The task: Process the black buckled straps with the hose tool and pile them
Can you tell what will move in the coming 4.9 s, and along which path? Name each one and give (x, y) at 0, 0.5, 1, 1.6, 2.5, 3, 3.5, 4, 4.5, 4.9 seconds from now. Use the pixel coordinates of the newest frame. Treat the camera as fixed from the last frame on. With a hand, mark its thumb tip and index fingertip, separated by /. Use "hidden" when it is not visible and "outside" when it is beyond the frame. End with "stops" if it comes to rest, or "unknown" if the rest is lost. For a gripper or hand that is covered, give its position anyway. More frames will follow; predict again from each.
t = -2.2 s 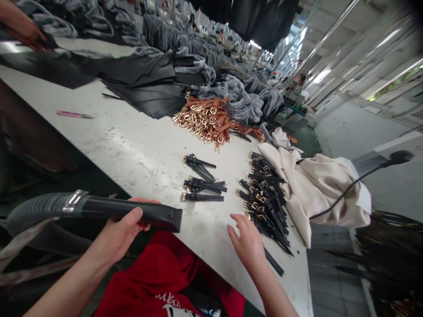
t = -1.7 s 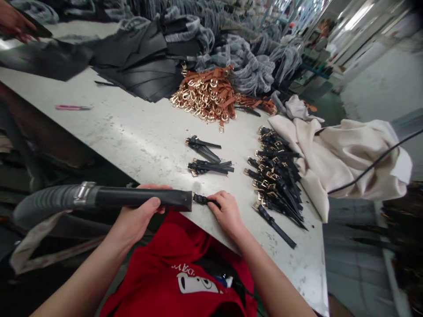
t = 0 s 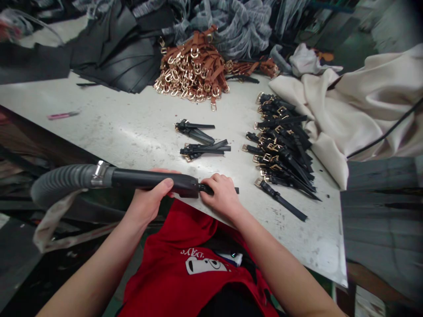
black nozzle with grey ribbed hose: (142, 180) (147, 184) (150, 188) (147, 185) (157, 179) (171, 186) (112, 204) (121, 205) (163, 181) (143, 180)
left hand: (172, 180)/(169, 177) (174, 182)/(172, 179) (175, 186)/(175, 180) (177, 184)/(176, 179) (191, 184)/(188, 177) (194, 190)/(189, 183) (143, 199)/(144, 190) (148, 201)/(149, 193) (192, 186)/(192, 179) (171, 178)/(169, 175)
right hand: (201, 192)/(201, 186) (205, 194)/(200, 188) (207, 195)/(204, 191) (212, 196)/(207, 188) (215, 191)/(212, 182) (216, 191)/(212, 181) (205, 194)/(204, 191) (206, 195)/(206, 191) (217, 192)/(212, 191) (217, 191)/(213, 190)

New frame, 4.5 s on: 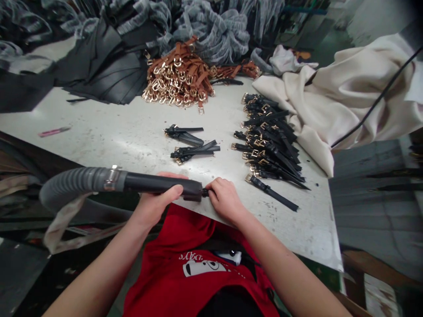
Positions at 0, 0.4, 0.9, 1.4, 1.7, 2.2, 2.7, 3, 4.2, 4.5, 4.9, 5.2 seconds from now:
black nozzle with grey ribbed hose: (152, 184) (132, 185) (106, 214) (113, 214) (116, 216) (119, 218) (119, 220) (118, 220) stops
black strap with gold buckle: (213, 193) (210, 193) (208, 199) (210, 202) stops
left hand: (182, 186)/(181, 180) (159, 180)/(159, 178) (140, 207)/(140, 198) (148, 211)/(147, 203) (151, 212)/(150, 205) (153, 214)/(152, 207) (153, 215)/(151, 207) (153, 216)/(150, 208) (153, 219)/(152, 211) stops
right hand: (211, 191)/(206, 191) (210, 191)/(206, 190) (205, 201)/(203, 199) (204, 205)/(202, 203) (204, 204)/(202, 203) (204, 203)/(201, 203) (205, 203)/(202, 204) (206, 204)/(202, 203) stops

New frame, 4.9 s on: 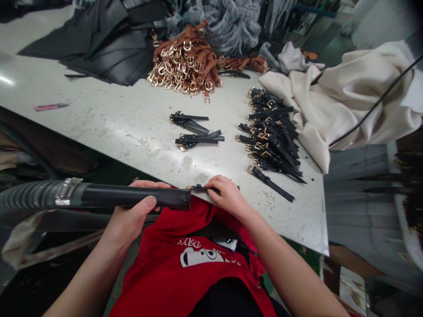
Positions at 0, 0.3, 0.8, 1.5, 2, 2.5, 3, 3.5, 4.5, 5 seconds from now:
black nozzle with grey ribbed hose: (126, 196) (126, 196) (126, 199) (126, 202) (126, 205) (156, 184) (110, 197) (150, 184) (126, 182) (122, 181)
left hand: (159, 196)/(157, 190) (159, 196)/(156, 190) (158, 199)/(156, 192) (156, 201)/(155, 194) (157, 204)/(156, 196) (189, 189)/(184, 181) (139, 190)/(140, 182) (177, 184)/(171, 179) (148, 178)/(152, 173) (148, 179)/(149, 173)
right hand: (208, 190)/(203, 190) (210, 190)/(203, 191) (212, 190)/(205, 191) (209, 192)/(205, 194) (216, 193)/(210, 190) (214, 190)/(208, 188) (212, 188)/(208, 180) (210, 186)/(206, 185) (211, 186)/(207, 184) (213, 186)/(211, 180)

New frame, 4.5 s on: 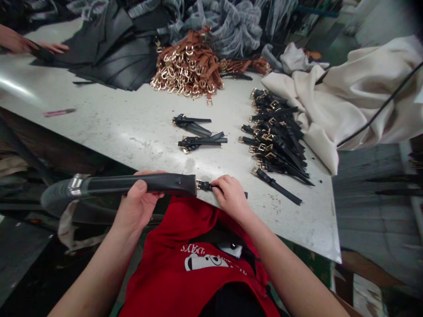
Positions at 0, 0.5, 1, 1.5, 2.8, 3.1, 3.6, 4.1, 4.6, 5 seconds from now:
black nozzle with grey ribbed hose: (131, 184) (127, 183) (114, 196) hidden (123, 188) (144, 184) (165, 171) (124, 181) (105, 206) (110, 207)
black strap with gold buckle: (219, 189) (220, 188) (223, 187) (285, 177) (281, 183) stops
black strap with gold buckle: (202, 142) (202, 142) (202, 142) (202, 142) (216, 183) (218, 183) (219, 183) (217, 182) stops
left hand: (153, 180)/(156, 175) (153, 181)/(153, 175) (140, 191)/(144, 186) unknown
right hand: (215, 188)/(211, 187) (217, 189)/(215, 183) (226, 191)/(224, 190) (282, 173)/(281, 170) (209, 186)/(205, 182) (215, 185)/(208, 179) (218, 180)/(210, 169) (215, 178)/(208, 174) (199, 189)/(204, 182) (202, 189)/(198, 177)

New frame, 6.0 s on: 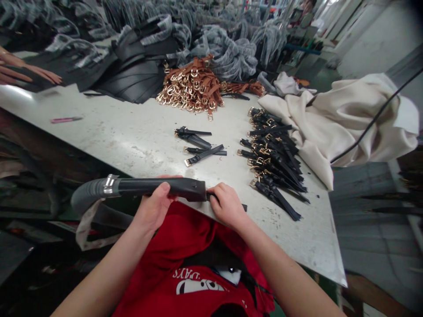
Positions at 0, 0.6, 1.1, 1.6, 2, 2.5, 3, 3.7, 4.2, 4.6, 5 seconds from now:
black nozzle with grey ribbed hose: (152, 187) (115, 209) (170, 195) (160, 187) (147, 187) (120, 212) (136, 206) (149, 189) (118, 220) (121, 225) (124, 225)
black strap with gold buckle: (219, 199) (220, 199) (225, 198) (223, 202) (221, 200) (217, 200) (218, 200) (221, 202) (221, 209) stops
left hand: (168, 183)/(169, 179) (141, 204)/(144, 195) (192, 199)/(187, 192) (197, 190)/(194, 186) (175, 185)/(171, 182) (148, 207)/(149, 199) (174, 205)/(171, 197) (181, 182)/(177, 180) (154, 214)/(154, 204) (156, 218)/(156, 208) (157, 219)/(156, 209)
right hand: (212, 196)/(207, 193) (216, 199)/(214, 198) (220, 203)/(214, 193) (221, 203)/(214, 189) (220, 203)/(214, 191) (212, 203)/(211, 203) (222, 200)/(216, 193) (221, 199)/(215, 192) (215, 211)/(216, 212) stops

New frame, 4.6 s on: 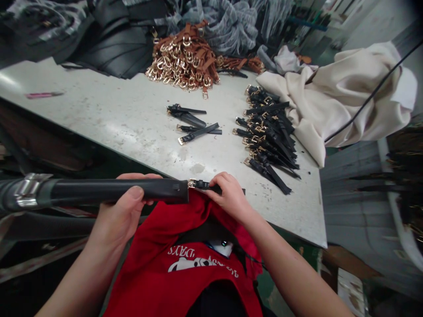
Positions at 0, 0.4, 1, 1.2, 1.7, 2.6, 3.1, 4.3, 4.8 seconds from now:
black nozzle with grey ribbed hose: (107, 191) (111, 191) (106, 193) (107, 194) (110, 197) (128, 192) (169, 172) (100, 182) hidden
black strap with gold buckle: (214, 188) (215, 187) (213, 183) (213, 184) (213, 181) (212, 187) (220, 189) (213, 186) (275, 154)
left hand: (145, 186)/(145, 179) (146, 187)/(146, 181) (142, 188)/(143, 181) (141, 189)/(142, 182) (142, 193)/(143, 185) (171, 192)/(167, 184) (201, 179)/(196, 171) (134, 174)/(135, 171) unknown
right hand: (210, 188)/(210, 189) (210, 189)/(209, 189) (210, 182)/(208, 184) (209, 185)/(208, 184) (210, 182)/(208, 182) (217, 186)/(208, 179) (218, 187)/(211, 172) (211, 191)/(216, 189) (282, 148)/(277, 148)

